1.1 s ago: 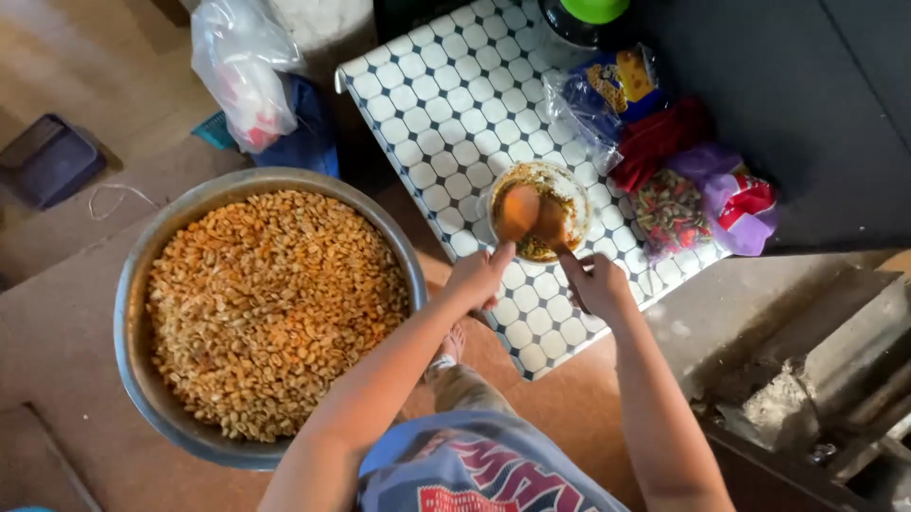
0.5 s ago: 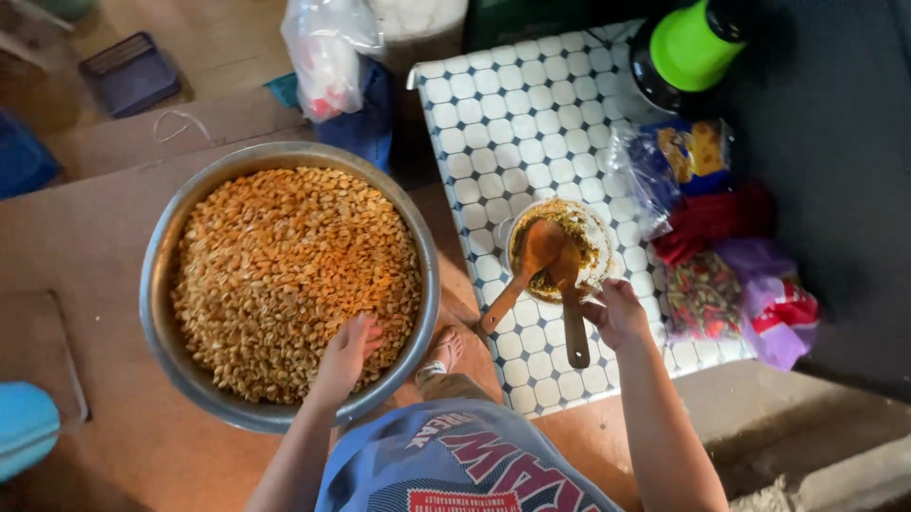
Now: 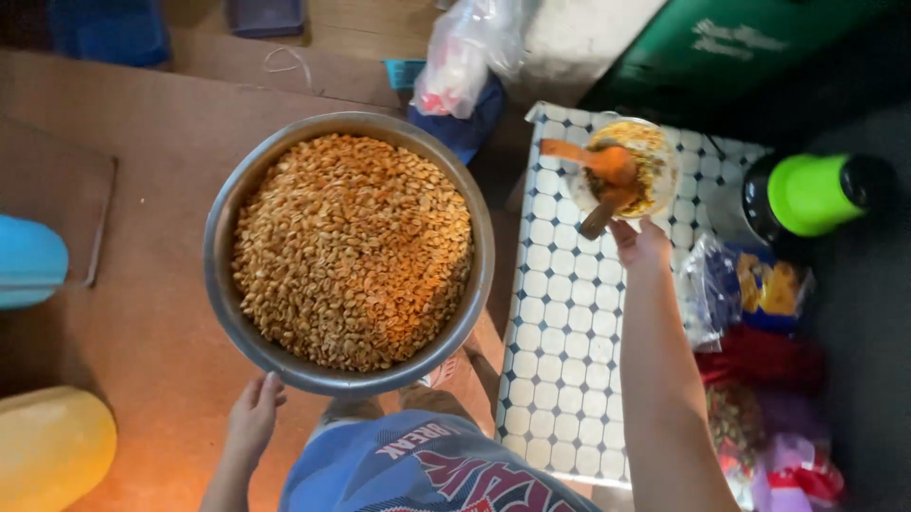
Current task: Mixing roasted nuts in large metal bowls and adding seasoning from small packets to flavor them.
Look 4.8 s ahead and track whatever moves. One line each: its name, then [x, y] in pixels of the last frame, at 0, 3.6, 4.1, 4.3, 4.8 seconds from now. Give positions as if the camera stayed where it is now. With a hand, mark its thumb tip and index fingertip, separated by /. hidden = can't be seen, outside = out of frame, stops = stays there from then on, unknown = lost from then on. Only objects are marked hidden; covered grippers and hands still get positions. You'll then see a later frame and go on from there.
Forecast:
empty shiny steel bowl: hidden [457, 426] [617, 385] [631, 382] [632, 367]
orange wooden spoon: [592, 159] hidden [621, 135] stops
dark wooden spatula: [605, 210] hidden [620, 177] stops
left hand: [273, 372]/[282, 378] [78, 385]/[72, 397] [150, 397]/[141, 410] [147, 388]/[147, 399] [180, 253]/[170, 261]
right hand: [647, 217]/[643, 219] outside/[404, 505] [555, 454]/[550, 437] [569, 456]/[561, 438] [451, 410]/[451, 413]

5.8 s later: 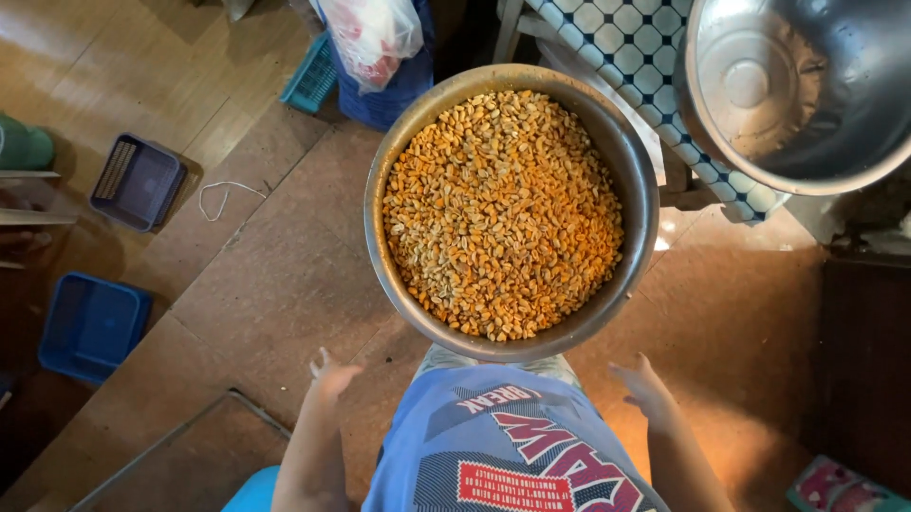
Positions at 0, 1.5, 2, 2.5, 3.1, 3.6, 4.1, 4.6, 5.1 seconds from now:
left hand: [366, 364]/[322, 344] [610, 336]/[592, 362] [810, 225]/[788, 214] unknown
right hand: [605, 360]/[638, 356] [781, 380]/[734, 411] outside outside outside outside outside outside outside

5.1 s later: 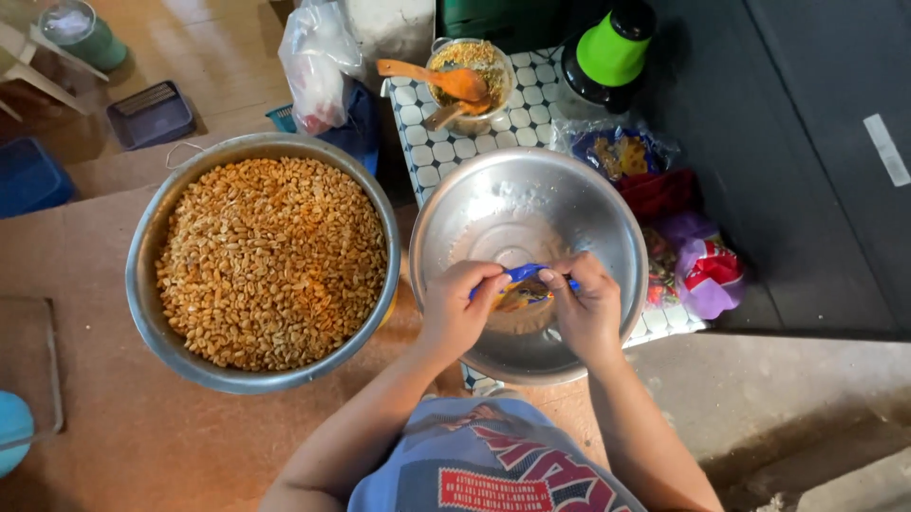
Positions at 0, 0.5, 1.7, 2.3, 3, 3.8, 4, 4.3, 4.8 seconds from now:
blue cheese powder packet: [524, 284] [528, 285] [526, 269] [522, 268] [544, 253] [587, 71] [565, 92] [555, 108] [556, 113]
small blue packet corner: hidden hidden hidden hidden hidden [487, 287] [477, 291] [513, 241] [555, 160]
left hand: [508, 272]/[506, 265] [520, 266]/[517, 271] [512, 247]/[516, 256] [516, 245]/[512, 243] [511, 191]/[510, 194] [479, 276]/[478, 283] [470, 282]/[472, 290] [506, 228]/[504, 235] [559, 154]/[553, 155]
right hand: [542, 266]/[546, 273] [527, 278]/[537, 278] [527, 261]/[525, 269] [504, 260]/[513, 263] [522, 233]/[525, 234] [610, 51]/[606, 56] [590, 96]/[586, 99] [574, 114]/[579, 111] [589, 120]/[590, 119]

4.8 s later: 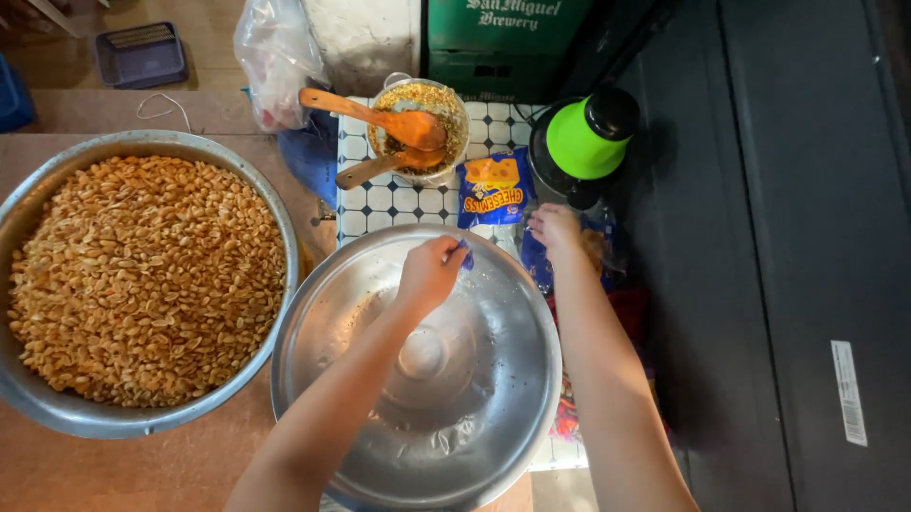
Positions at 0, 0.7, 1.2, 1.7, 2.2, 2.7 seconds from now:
left hand: [468, 251]/[464, 249] [410, 257]/[396, 227] [13, 374]/outside outside [19, 180]/[44, 194] [45, 177]/[77, 199]
right hand: [537, 204]/[542, 200] [597, 289]/[607, 282] [329, 328]/[337, 286] [276, 307]/[307, 309] [302, 321]/[319, 327] [289, 314]/[315, 332]

